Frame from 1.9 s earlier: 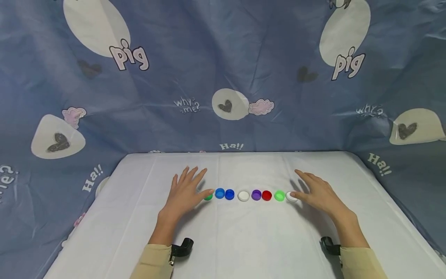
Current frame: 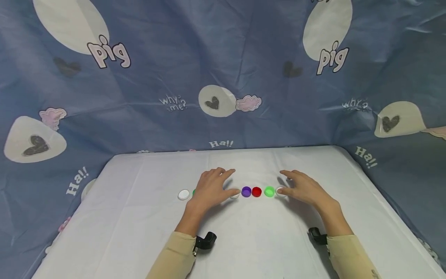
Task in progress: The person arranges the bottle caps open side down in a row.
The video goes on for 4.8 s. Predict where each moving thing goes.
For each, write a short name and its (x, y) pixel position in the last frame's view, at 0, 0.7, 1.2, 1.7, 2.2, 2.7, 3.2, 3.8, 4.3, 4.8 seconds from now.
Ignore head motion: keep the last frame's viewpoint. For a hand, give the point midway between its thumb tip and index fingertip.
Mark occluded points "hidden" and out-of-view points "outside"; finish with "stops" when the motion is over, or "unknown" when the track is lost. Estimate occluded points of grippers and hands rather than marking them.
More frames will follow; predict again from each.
white bottle cap: (280, 191) (280, 191) (280, 191) (280, 191) (280, 191) (280, 191) (282, 190) (283, 183) stops
left hand: (232, 179) (248, 184) (258, 185) (267, 186) (272, 188) (272, 191) (274, 191) (276, 183) stops
right hand: (275, 181) (274, 186) (276, 187) (278, 187) (279, 189) (278, 190) (278, 190) (279, 183) stops

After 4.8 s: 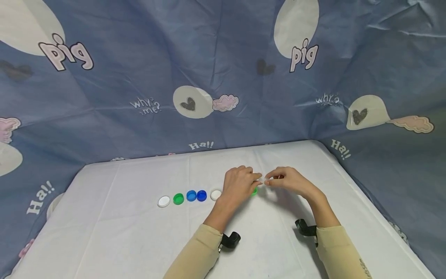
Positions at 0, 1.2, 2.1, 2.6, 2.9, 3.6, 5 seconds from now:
left hand: (257, 179) (255, 180) (256, 178) (256, 178) (255, 179) (257, 182) (256, 189)

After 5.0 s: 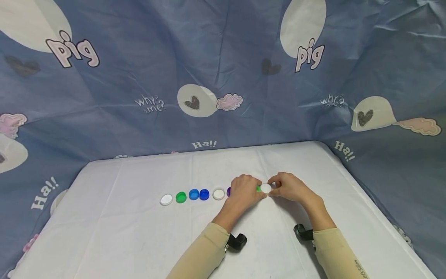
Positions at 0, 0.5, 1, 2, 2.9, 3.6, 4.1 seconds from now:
light green bottle cap: (257, 189) (257, 189) (253, 190) (252, 184) (251, 178) stops
left hand: (259, 189) (254, 188) (245, 189) (247, 185) (245, 178) stops
right hand: (264, 189) (262, 186) (254, 190) (248, 186) (248, 180) stops

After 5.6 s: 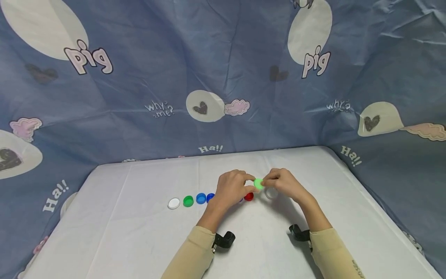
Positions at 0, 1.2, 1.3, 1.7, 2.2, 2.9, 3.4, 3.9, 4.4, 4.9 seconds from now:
light green bottle cap: (259, 184) (256, 181) (255, 181) (256, 183) (256, 183) (258, 188) (258, 191) stops
left hand: (253, 185) (252, 182) (251, 182) (251, 184) (251, 185) (252, 189) (253, 193) (253, 194) (249, 193) (243, 195)
right hand: (257, 184) (254, 181) (254, 182) (254, 184) (255, 185) (256, 190) (257, 193) (257, 195) (254, 192) (249, 194)

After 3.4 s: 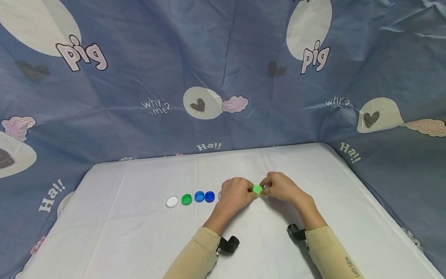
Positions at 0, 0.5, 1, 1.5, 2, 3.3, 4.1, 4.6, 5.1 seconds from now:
red bottle cap: (249, 191) (249, 191) (249, 191) (249, 191) (245, 194) (246, 184) stops
left hand: (252, 191) (252, 192) (248, 191) (241, 193) (241, 195) (241, 184) stops
right hand: (256, 191) (256, 193) (253, 190) (247, 191) (245, 197) (244, 186) (242, 182) stops

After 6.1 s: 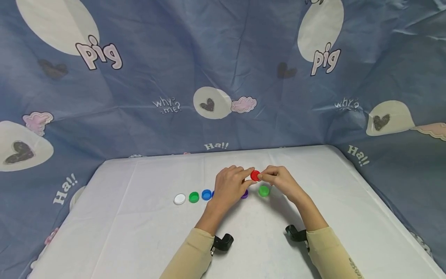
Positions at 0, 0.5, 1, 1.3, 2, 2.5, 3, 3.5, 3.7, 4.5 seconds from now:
red bottle cap: (256, 175) (253, 176) (251, 177) (252, 178) (252, 183) (254, 187) (253, 191) stops
left hand: (250, 175) (249, 177) (247, 179) (247, 179) (247, 185) (248, 190) (248, 194) (247, 193) (246, 192) (237, 194)
right hand: (254, 178) (252, 178) (249, 178) (248, 180) (251, 185) (251, 189) (252, 194) (251, 193) (250, 191) (240, 196)

